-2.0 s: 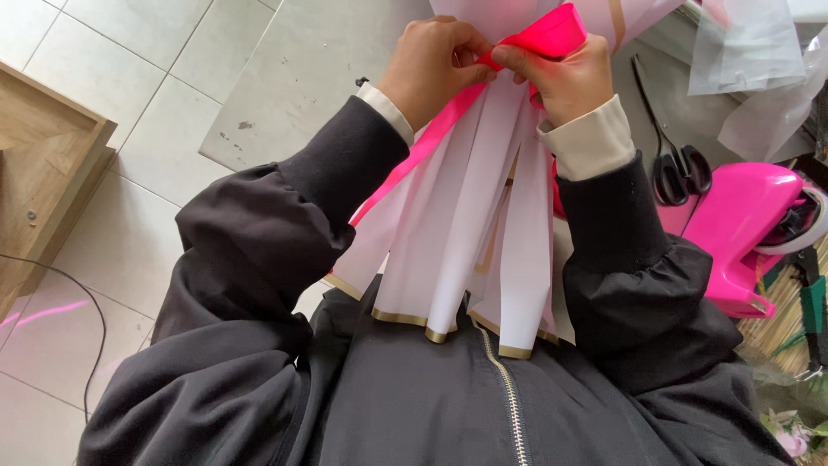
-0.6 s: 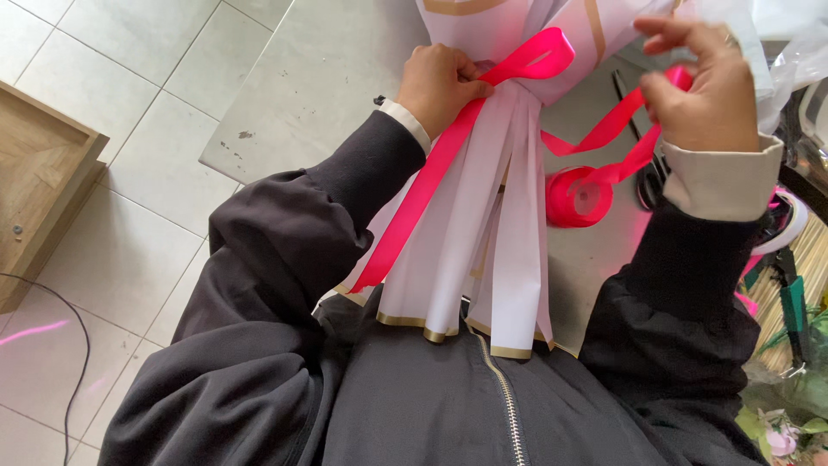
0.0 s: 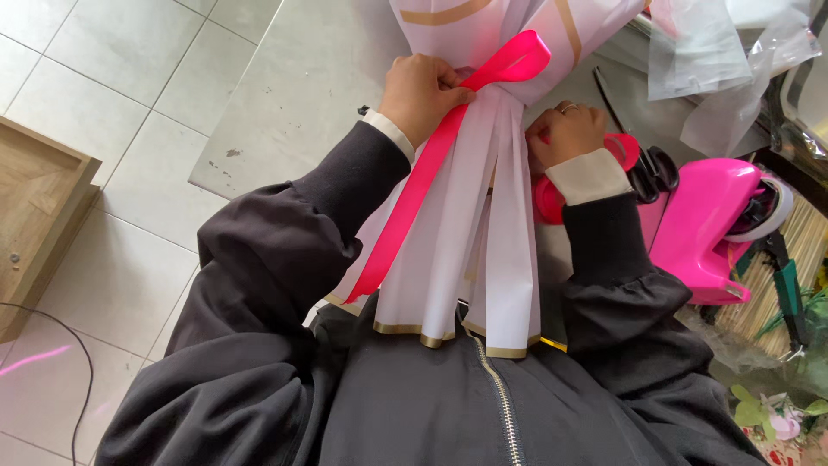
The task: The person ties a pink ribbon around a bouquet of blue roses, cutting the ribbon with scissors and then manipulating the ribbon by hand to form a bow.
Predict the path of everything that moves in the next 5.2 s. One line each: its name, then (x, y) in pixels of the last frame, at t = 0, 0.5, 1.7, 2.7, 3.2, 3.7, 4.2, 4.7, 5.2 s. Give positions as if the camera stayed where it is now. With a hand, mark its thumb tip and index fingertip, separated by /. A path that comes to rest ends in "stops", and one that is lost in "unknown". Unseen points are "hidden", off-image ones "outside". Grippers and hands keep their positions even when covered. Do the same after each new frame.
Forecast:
wrapped bouquet of blue roses: (498, 91) (499, 96) (498, 60) (498, 50) (495, 53) (486, 58) (492, 65) (487, 69) (494, 73)
pink satin ribbon: (481, 78) (485, 80) (508, 80) (502, 89) (490, 100) (497, 93) (521, 95) (495, 108) (486, 106)
left hand: (472, 93)/(452, 100) (472, 96)/(452, 103) (491, 99)/(469, 87) (478, 79)/(482, 76) (483, 78)/(471, 97) (463, 81)/(474, 68) (461, 79)/(464, 80) (434, 72)/(433, 80) (444, 87)/(449, 97)
right hand: (537, 136)/(532, 136) (529, 100)/(532, 89) (501, 86)/(512, 108) (541, 86)/(524, 89) (510, 72)/(528, 67) (533, 92)/(531, 66) (781, 95)/(756, 93) (576, 123)/(568, 116) (561, 116)/(553, 113)

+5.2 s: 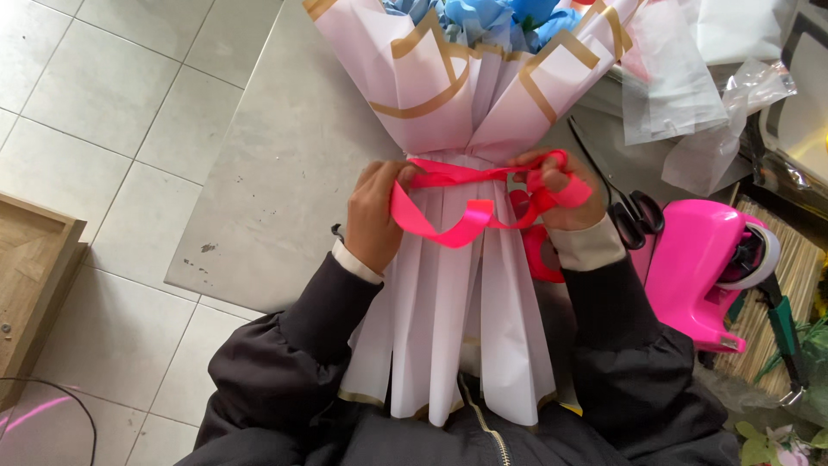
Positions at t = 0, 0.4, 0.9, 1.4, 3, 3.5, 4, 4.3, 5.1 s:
wrapped bouquet of blue roses: (463, 142) (463, 139) (457, 127) (456, 133) (461, 139) (459, 135) (476, 138) (478, 156) (476, 144)
pink satin ribbon: (459, 175) (456, 161) (447, 152) (435, 151) (475, 162) (454, 162) (466, 167) (465, 181) (460, 172)
left hand: (412, 172)/(418, 178) (431, 190)/(431, 189) (397, 154)/(411, 156) (323, 134)/(355, 140) (455, 183)/(439, 191) (426, 155)/(419, 167) (439, 179)/(438, 186) (437, 191)/(439, 198) (428, 147)/(432, 178)
right hand: (536, 173)/(528, 168) (500, 167)/(494, 171) (492, 156)/(477, 151) (482, 179)/(476, 157) (590, 170)/(553, 187) (506, 201)/(495, 170) (503, 193)/(488, 173) (504, 204)/(495, 185) (483, 203)/(481, 184)

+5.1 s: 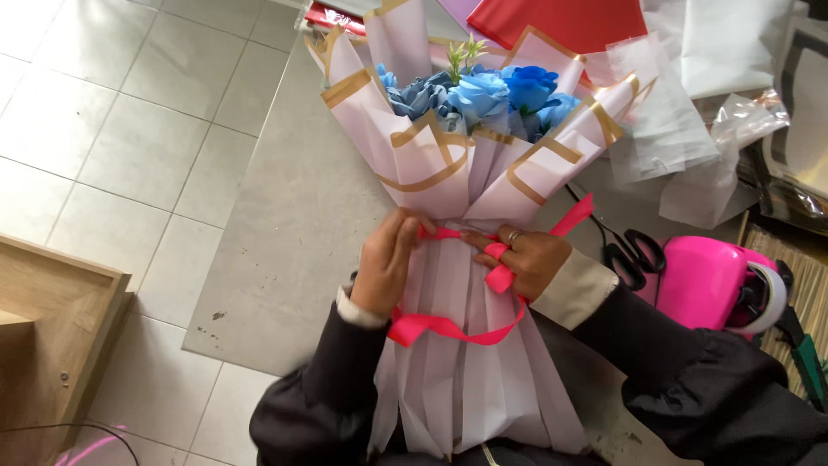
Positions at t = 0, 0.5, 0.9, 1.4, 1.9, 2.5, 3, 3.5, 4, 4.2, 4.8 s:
wrapped bouquet of blue roses: (459, 207) (475, 211) (472, 210) (474, 210) (469, 206) (476, 196) (478, 192) (476, 189) (475, 209) stops
pink satin ribbon: (446, 234) (459, 239) (489, 236) (485, 237) (477, 251) (456, 231) (458, 238) (454, 233) (484, 246) stops
left hand: (410, 219)/(419, 243) (467, 257)/(470, 252) (487, 268)/(476, 269) (509, 272)/(481, 260) (471, 257)/(469, 254) (451, 263)/(457, 256) (434, 265)/(453, 255) (450, 256)/(453, 249) (500, 265)/(462, 255) (481, 256)/(457, 256) (465, 238)/(445, 239)
right hand: (473, 259)/(470, 240) (468, 264)/(485, 256) (575, 234)/(562, 224) (521, 244)/(539, 222) (497, 258)/(520, 269) (471, 255)/(444, 232) (472, 243)/(465, 220) (465, 240)/(480, 177) (567, 254)/(565, 262) (606, 282)/(604, 295) (670, 257)/(650, 281)

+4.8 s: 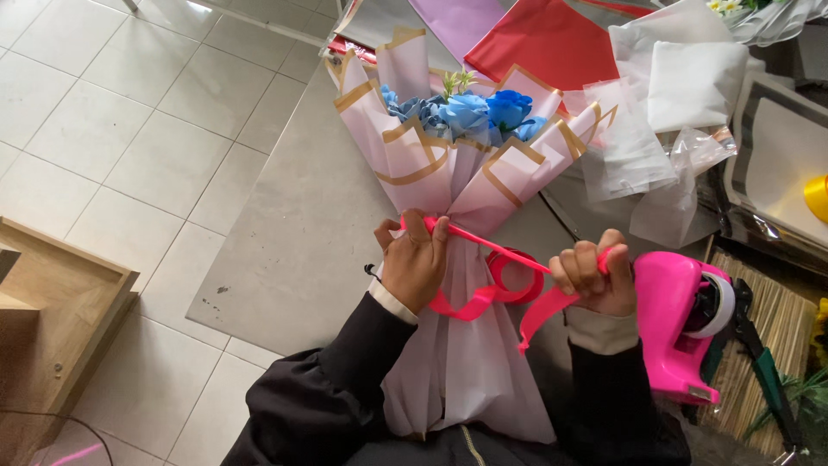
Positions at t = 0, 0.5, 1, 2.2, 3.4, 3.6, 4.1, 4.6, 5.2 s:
wrapped bouquet of blue roses: (453, 205) (455, 204) (457, 202) (454, 204) (458, 204) (457, 199) (464, 186) (463, 180) (459, 203)
pink satin ribbon: (463, 234) (461, 231) (461, 233) (438, 228) (448, 234) (449, 236) (450, 227) (453, 215) (449, 230)
left hand: (446, 225)/(431, 227) (435, 218)/(425, 220) (429, 227)/(423, 227) (419, 219)/(418, 221) (421, 216)/(434, 249) (420, 213)/(422, 247) (410, 207)/(415, 248) (498, 332)/(502, 330) (457, 244)/(414, 212)
right hand: (620, 247)/(605, 270) (506, 244)/(513, 244) (524, 244)/(524, 265) (477, 240)/(455, 235) (491, 243)/(469, 237) (498, 239)/(478, 236) (498, 231)/(478, 227) (414, 290)/(407, 285) (483, 244)/(496, 239)

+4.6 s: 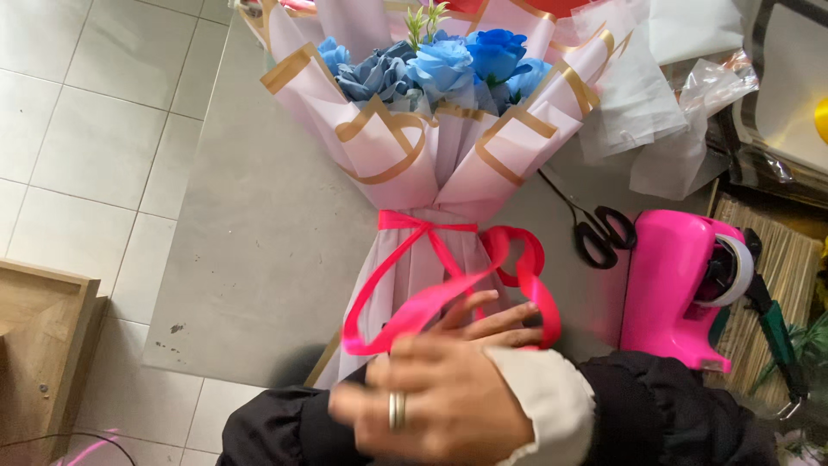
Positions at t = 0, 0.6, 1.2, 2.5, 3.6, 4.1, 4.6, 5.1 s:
pink satin ribbon: (427, 228) (425, 219) (422, 216) (426, 225) (541, 334) (698, 436) (665, 418) (583, 322)
left hand: (496, 361)/(499, 348) (436, 239)/(380, 203) (438, 241)/(386, 208) (331, 220)/(340, 255) outside outside outside (685, 458)/outside
right hand: (389, 354)/(380, 344) (465, 227)/(480, 220) (475, 218)/(484, 220) (469, 231)/(467, 226) (699, 414)/(611, 382) outside outside outside/(698, 464)

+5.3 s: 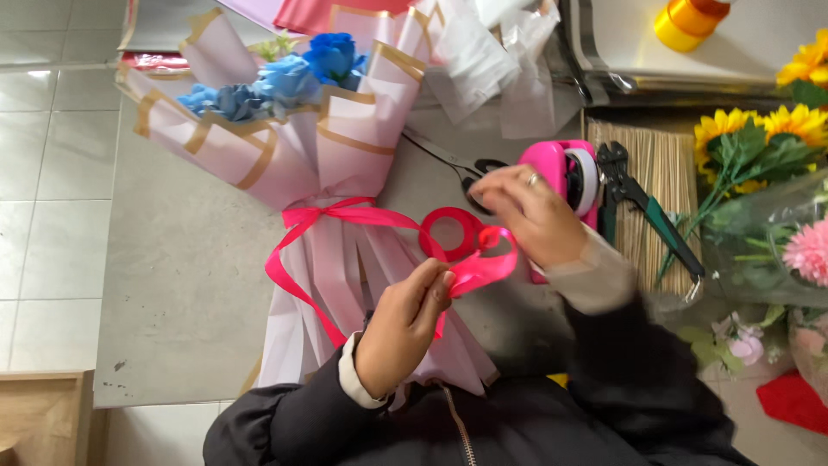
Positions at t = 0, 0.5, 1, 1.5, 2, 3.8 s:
pink satin ribbon: (330, 211) (309, 209) (314, 206) (310, 212) (311, 210) (287, 289)
black-handled scissors: (466, 171) (495, 175) (523, 319) (492, 324) (494, 315) (486, 217)
left hand: (452, 279)/(447, 300) (395, 254)/(405, 255) (417, 233)/(419, 232) (422, 238)/(422, 235) (445, 253)/(447, 256) outside
right hand: (490, 204)/(476, 203) (498, 198)/(504, 153) (514, 381)/(501, 331) (490, 375)/(478, 325) (486, 346)/(478, 319) (467, 222)/(487, 195)

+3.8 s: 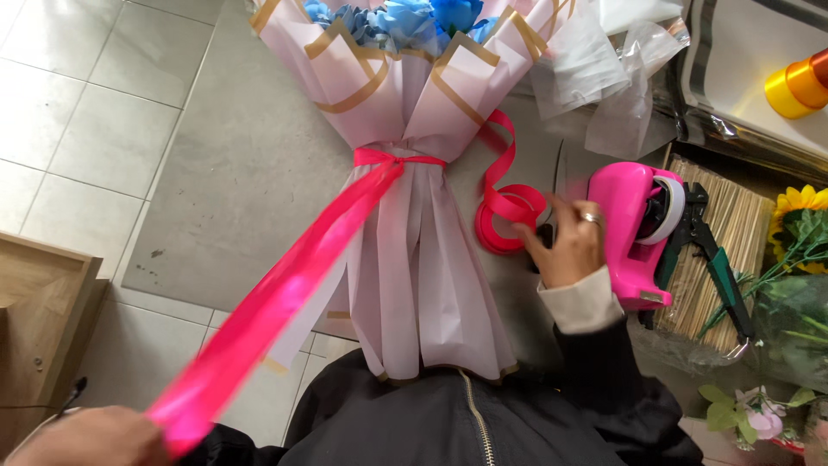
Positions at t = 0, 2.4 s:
pink satin ribbon: (330, 233) (407, 173)
black-handled scissors: (551, 220) (529, 248)
left hand: (209, 438)/(174, 426) (389, 158)/(395, 133)
right hand: (527, 220)/(556, 200) (732, 285)/(746, 283)

